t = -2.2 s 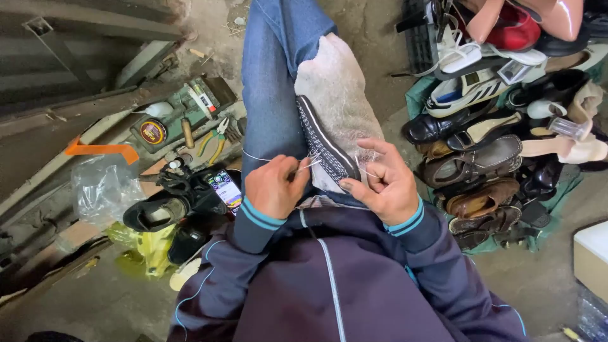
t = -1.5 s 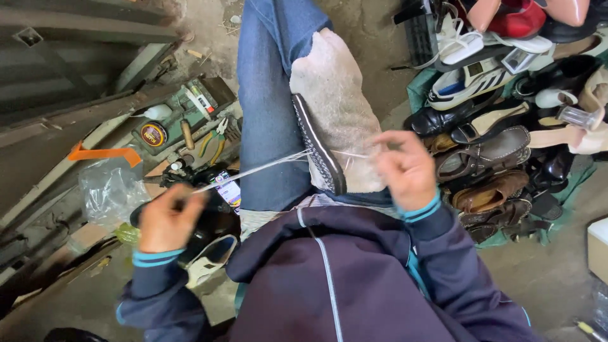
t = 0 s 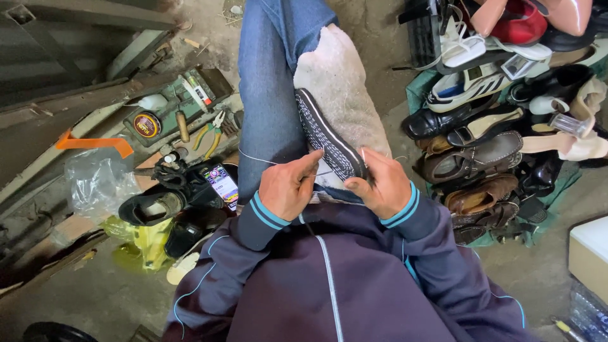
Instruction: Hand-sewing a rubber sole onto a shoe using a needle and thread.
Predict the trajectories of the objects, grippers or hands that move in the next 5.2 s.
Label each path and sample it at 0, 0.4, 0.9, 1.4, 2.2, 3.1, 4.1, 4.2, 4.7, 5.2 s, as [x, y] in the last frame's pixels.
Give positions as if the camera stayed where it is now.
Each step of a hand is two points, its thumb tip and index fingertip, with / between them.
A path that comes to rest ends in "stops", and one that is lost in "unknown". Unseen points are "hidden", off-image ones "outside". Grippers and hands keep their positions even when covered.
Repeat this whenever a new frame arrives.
black rubber sole with white stitching: [329, 139] [338, 131] [332, 133] [365, 182] [441, 209] [455, 163] [433, 222] [409, 216] [338, 154] [326, 151]
stitching awl needle: [314, 174] [321, 167] [285, 166] [274, 190] [341, 228] [448, 194] [378, 208] [354, 201] [329, 161] [306, 163]
white sewing thread: [258, 159] [257, 157] [310, 147] [321, 166] [368, 228] [385, 175] [435, 244] [417, 231] [458, 146] [355, 179]
left hand: [311, 169]/[320, 152] [318, 162]/[328, 145] [287, 171]/[291, 160] [276, 195]/[277, 176] [338, 233]/[355, 219] [427, 205]/[445, 195] [374, 215]/[384, 204] [361, 203]/[365, 195] [328, 163]/[326, 163] [315, 163]/[317, 161]
right hand: [344, 184]/[352, 171] [371, 146]/[381, 175] [355, 148]/[363, 154] [409, 206]/[410, 223] [478, 258]/[442, 267] [476, 198]/[467, 218] [409, 268]/[426, 247] [385, 259]/[407, 237] [466, 152]/[492, 140] [372, 189]/[369, 187]

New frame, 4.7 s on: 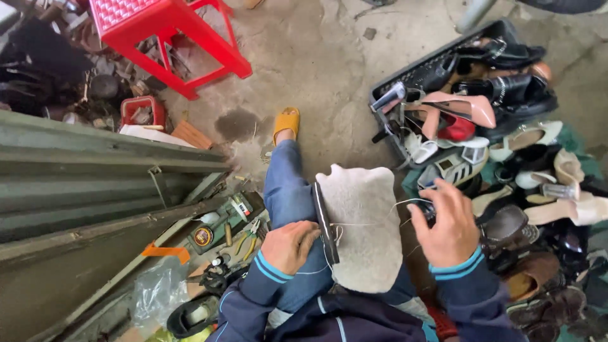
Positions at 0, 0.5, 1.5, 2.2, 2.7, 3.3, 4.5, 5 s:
black rubber sole with white stitching: [325, 223] [314, 221] [314, 222] [308, 219] [324, 218] [328, 217] [328, 217] [336, 213]
stitching awl needle: [319, 229] [301, 230] [259, 262] [295, 254] [320, 234] [206, 264] [328, 263] [318, 234]
white sewing thread: [404, 202] [331, 232] [289, 245] [305, 237] [321, 230] [271, 244] [282, 239] [269, 235]
left hand: [318, 230]/[318, 232] [307, 230]/[309, 229] [282, 263]/[255, 270] [307, 251]/[307, 248] [315, 230]/[315, 227] [209, 270]/[208, 274] [326, 249]/[327, 236] [318, 244]/[315, 219]
right hand: [412, 205]/[424, 193] [344, 238]/[341, 237] [337, 233]/[330, 232] [313, 259]/[326, 218] [343, 242]/[342, 236] [348, 245]/[350, 240] [341, 251]/[346, 222] [364, 218]/[369, 237]

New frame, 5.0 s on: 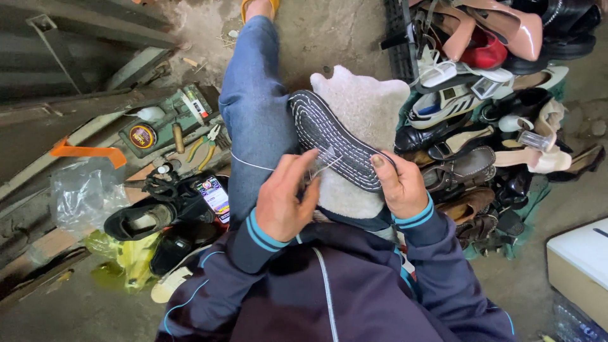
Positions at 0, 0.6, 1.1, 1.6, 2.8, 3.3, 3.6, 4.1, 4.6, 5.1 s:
black rubber sole with white stitching: [337, 143] [335, 143] [338, 145] [325, 147] [313, 147] [310, 147] [319, 147] [313, 151] stops
stitching awl needle: [318, 170] [333, 167] [331, 167] [321, 167] [294, 168] [298, 168] [300, 166] [240, 183] [260, 194] [287, 190]
white sewing thread: [253, 164] [267, 169] [265, 167] [251, 162] [342, 172] [321, 167] [339, 170] [279, 176] [296, 176] [301, 171]
left hand: [315, 181]/[318, 152] [316, 187]/[331, 167] [309, 188]/[329, 171] [300, 178]/[322, 168] [290, 169]/[300, 163] [292, 169]/[300, 161] [302, 177]/[297, 168] [264, 191]/[221, 207] [276, 192]/[270, 202] [292, 176]/[281, 205]
right hand: [373, 155]/[372, 177] [378, 156]/[371, 177] [353, 179]/[368, 181] [327, 187]/[347, 181] [360, 171]/[349, 174] [330, 166]/[316, 152] [346, 174]/[338, 151] [335, 170]/[326, 164] [375, 205]/[366, 209] [318, 205]/[333, 172]

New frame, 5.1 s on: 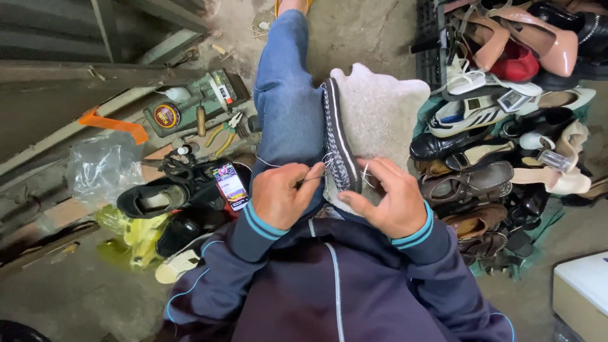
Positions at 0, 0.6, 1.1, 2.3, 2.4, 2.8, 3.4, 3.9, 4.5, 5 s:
black rubber sole with white stitching: [339, 139] [353, 137] [345, 138] [366, 129] [367, 128] [367, 128] [357, 134] [351, 135] [341, 138] [343, 137]
stitching awl needle: [310, 178] [290, 187] [241, 167] [345, 150] [356, 151] [366, 154] [351, 158] [336, 157] [330, 159] [330, 161]
white sewing thread: [326, 160] [319, 163] [297, 153] [279, 148] [283, 147] [299, 148] [293, 148] [388, 158] [365, 169] [356, 168]
left hand: [317, 164]/[302, 192] [309, 196]/[305, 195] [257, 156]/[252, 133] [329, 165]/[341, 148] [335, 171]/[349, 150] [345, 177]/[359, 158] [328, 171]/[350, 160] [326, 165]/[332, 159] [330, 162]/[328, 161] [333, 169]/[328, 162]
right hand: [339, 195]/[357, 165] [374, 178]/[381, 176] [387, 172]/[390, 175] [401, 161]/[395, 166] [401, 158]/[393, 164] [403, 159]/[394, 165] [373, 180]/[389, 182] [424, 152]/[416, 159] [378, 183]/[371, 185] [362, 171]/[355, 151]

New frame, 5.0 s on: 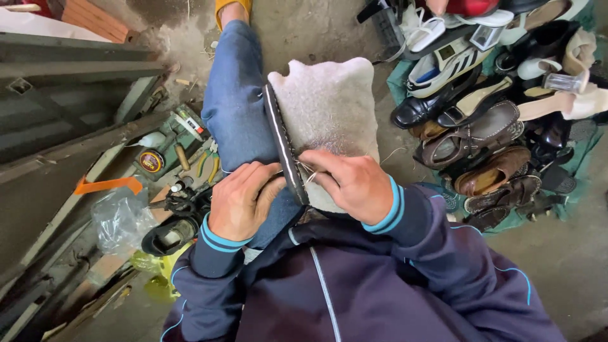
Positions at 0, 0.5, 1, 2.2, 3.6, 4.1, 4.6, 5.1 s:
black rubber sole with white stitching: [286, 144] [286, 146] [281, 147] [299, 134] [300, 138] [287, 142] [295, 136] [306, 125]
stitching awl needle: [280, 172] [220, 201] [273, 179] [301, 182] [281, 189] [287, 200] [299, 198] [288, 158]
white sewing thread: [308, 171] [256, 179] [254, 171] [256, 172] [230, 181] [342, 164] [238, 183] [223, 185]
left hand: [285, 179]/[279, 173] [243, 205]/[210, 221] [275, 187]/[270, 170] [290, 173]/[287, 193] [275, 188]/[264, 156] [289, 190]/[294, 176] [300, 186]/[305, 169] [274, 180]/[282, 160]
right hand: [316, 172]/[300, 155] [319, 167]/[308, 165] [352, 180]/[338, 187] [336, 166]/[343, 170] [328, 178]/[340, 175] [409, 141]/[401, 162] [320, 192]/[324, 164] [349, 145]/[353, 154]

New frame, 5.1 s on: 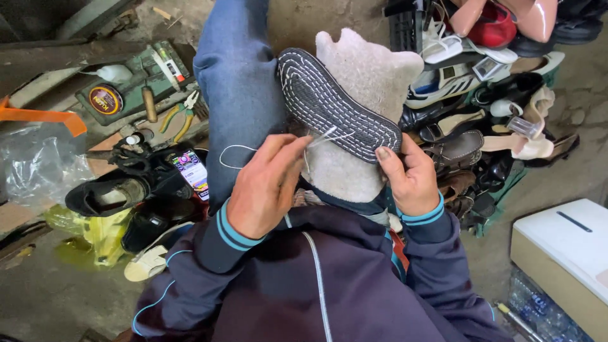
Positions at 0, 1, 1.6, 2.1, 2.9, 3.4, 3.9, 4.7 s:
black rubber sole with white stitching: [337, 107] [338, 110] [323, 120] [313, 121] [313, 122] [306, 130] [314, 135] [322, 126]
stitching awl needle: [317, 139] [341, 143] [314, 149] [303, 152] [301, 152] [226, 171] [281, 162] [287, 152]
white sewing thread: [236, 152] [256, 146] [354, 152] [343, 147] [332, 156] [265, 161] [332, 162] [304, 141]
left hand: [296, 159]/[310, 140] [313, 166]/[340, 147] [294, 161]/[314, 148] [289, 160]/[301, 150] [304, 158]/[300, 155] [252, 169]/[209, 186] [296, 160]/[296, 161] [307, 137]/[287, 149]
right hand: [379, 140]/[378, 150] [368, 155]/[377, 152] [361, 167]/[359, 155] [350, 143]/[354, 128] [337, 160]/[326, 138] [327, 157]/[320, 144] [384, 176]/[372, 192] [326, 160]/[344, 165]

